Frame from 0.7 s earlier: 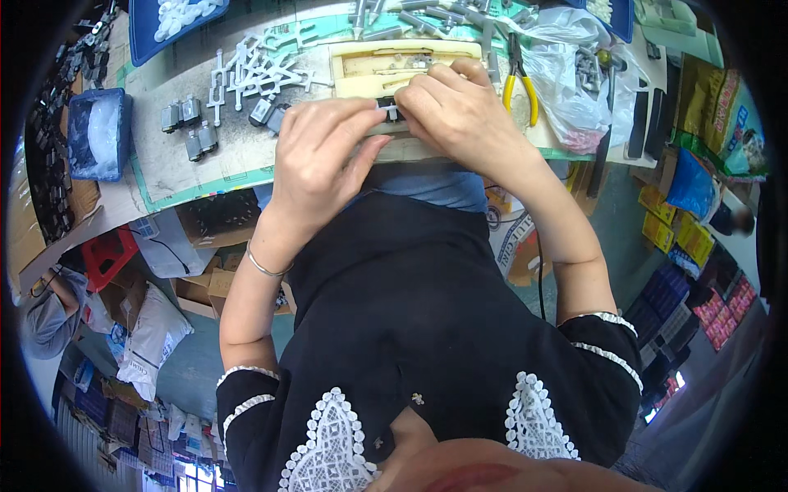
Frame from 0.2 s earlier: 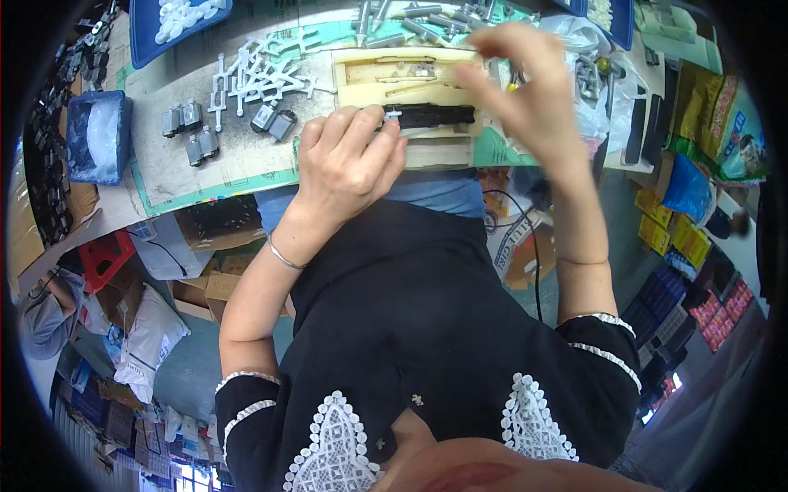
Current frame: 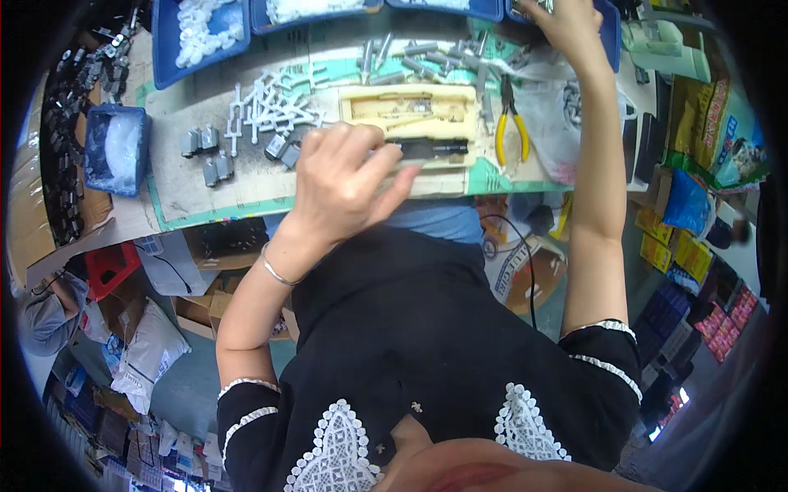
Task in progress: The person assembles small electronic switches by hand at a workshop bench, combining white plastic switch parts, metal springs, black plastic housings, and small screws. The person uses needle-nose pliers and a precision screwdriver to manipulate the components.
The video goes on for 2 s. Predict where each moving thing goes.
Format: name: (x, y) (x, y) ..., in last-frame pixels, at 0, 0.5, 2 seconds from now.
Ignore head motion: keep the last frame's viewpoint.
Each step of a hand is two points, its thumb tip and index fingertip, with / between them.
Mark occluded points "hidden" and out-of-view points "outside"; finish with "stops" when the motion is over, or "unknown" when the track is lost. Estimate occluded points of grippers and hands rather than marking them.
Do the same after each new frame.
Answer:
left hand: (402, 163)/(388, 153) outside (390, 187)/(385, 159)
right hand: (525, 0)/outside outside (426, 168)/(428, 158)

